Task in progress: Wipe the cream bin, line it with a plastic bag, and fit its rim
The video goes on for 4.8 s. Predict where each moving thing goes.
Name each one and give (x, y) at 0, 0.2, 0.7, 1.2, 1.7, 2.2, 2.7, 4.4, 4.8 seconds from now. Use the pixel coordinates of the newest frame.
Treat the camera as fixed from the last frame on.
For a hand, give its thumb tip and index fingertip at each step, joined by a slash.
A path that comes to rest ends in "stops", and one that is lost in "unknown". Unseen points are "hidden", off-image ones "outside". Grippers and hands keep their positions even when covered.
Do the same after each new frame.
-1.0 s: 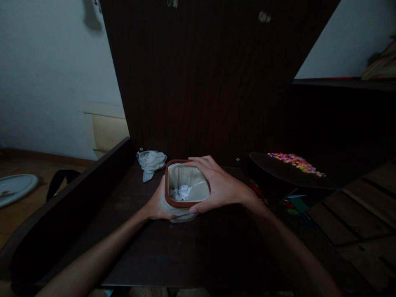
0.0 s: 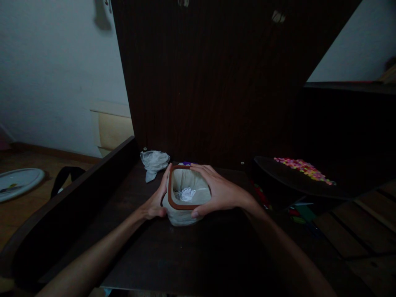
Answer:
left hand: (162, 217)/(178, 166) (159, 182)/(177, 163) (172, 187)/(177, 169) (171, 186)/(177, 168) (165, 201)/(177, 164) (181, 221)/(172, 160) (182, 219)/(176, 174) (185, 220)/(171, 165) (178, 227)/(170, 165)
right hand: (193, 218)/(186, 168) (193, 218)/(186, 166) (190, 219)/(190, 166) (204, 180)/(196, 163) (207, 194)/(203, 197) (215, 183)/(218, 188) (189, 207)/(193, 215) (196, 200)/(194, 204) (204, 170)/(196, 162)

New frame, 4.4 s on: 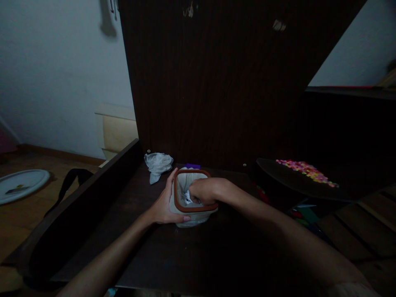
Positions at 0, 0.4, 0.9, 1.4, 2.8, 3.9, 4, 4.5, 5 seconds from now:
cream plastic bin: (193, 199) (194, 199) (194, 201) (207, 188) (224, 169) stops
red-brown bin rim: (195, 190) (196, 190) (195, 190) (209, 176) (227, 158) (231, 158) stops
white plastic liner bag: (192, 195) (195, 194) (194, 197) (207, 185) (225, 168) stops
left hand: (190, 222)/(176, 168) (184, 228)/(175, 168) (182, 239)/(179, 178) (209, 214)/(204, 176) (219, 187)/(208, 155) (186, 206)/(188, 189) (186, 211)/(190, 194) (185, 215)/(191, 196) unknown
right hand: (200, 202)/(198, 206) (209, 174)/(200, 166) (209, 236)/(197, 186) (213, 218)/(204, 184) (231, 186)/(236, 161) (201, 212)/(199, 192) (198, 216)/(196, 196) stops

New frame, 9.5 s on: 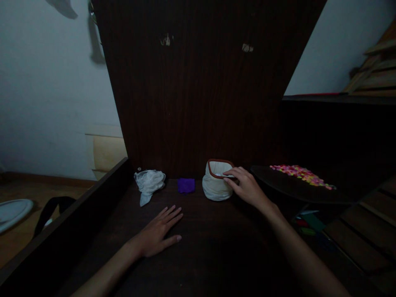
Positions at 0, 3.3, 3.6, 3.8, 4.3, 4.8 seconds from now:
cream plastic bin: (218, 181) (180, 218) (180, 219) (180, 219) (179, 223) (179, 223)
red-brown bin rim: (222, 169) (211, 167) (229, 203) (231, 218) stops
white plastic liner bag: (218, 181) (181, 216) (181, 216) stops
left hand: (180, 240)/(185, 215) (175, 251)/(177, 216) (174, 251)/(176, 214) (174, 252)/(175, 218) (162, 271)/(169, 198) (151, 242)/(154, 215)
right hand: (226, 178)/(222, 177) (220, 181)/(214, 181) (236, 216)/(231, 217) (238, 232)/(232, 234) (236, 240)/(229, 229) (211, 250)/(203, 234)

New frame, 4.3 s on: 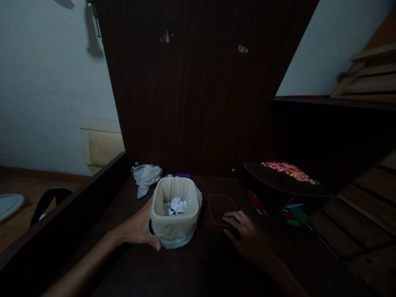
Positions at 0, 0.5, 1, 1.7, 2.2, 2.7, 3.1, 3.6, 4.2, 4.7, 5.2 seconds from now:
white plastic liner bag: (176, 210) (176, 210) (174, 207) (170, 205) (170, 200) (173, 190) (184, 185) (188, 195) (188, 176) (182, 174) (179, 183)
left hand: (159, 254)/(166, 190) (148, 231)/(151, 207) (149, 229)/(159, 215) (161, 230)/(146, 190) (172, 221)/(148, 179) (182, 204)/(155, 164) (186, 175)/(179, 162) (185, 179)/(183, 176) (177, 161)/(180, 164) (165, 150)/(167, 160) (164, 157)/(157, 184)
right hand: (228, 229)/(221, 219) (204, 237)/(197, 224) (199, 223)/(201, 197) (193, 223)/(190, 204) (191, 235)/(194, 204) (193, 224)/(200, 198) (201, 220)/(201, 203) (216, 202)/(214, 200) (220, 157)/(221, 159) (208, 153)/(209, 157) (202, 161)/(207, 174)

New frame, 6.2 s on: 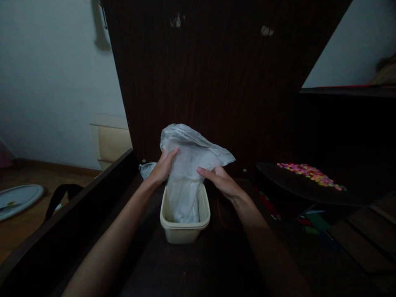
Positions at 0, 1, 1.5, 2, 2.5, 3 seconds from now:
white plastic liner bag: (191, 167) (200, 169) (205, 169) (204, 173) (204, 179) (201, 188)
right hand: (196, 168)/(194, 167) (211, 158)/(206, 155) (213, 157)/(210, 149) (233, 149)/(234, 146) (236, 159)/(237, 156) (212, 184)/(220, 144)

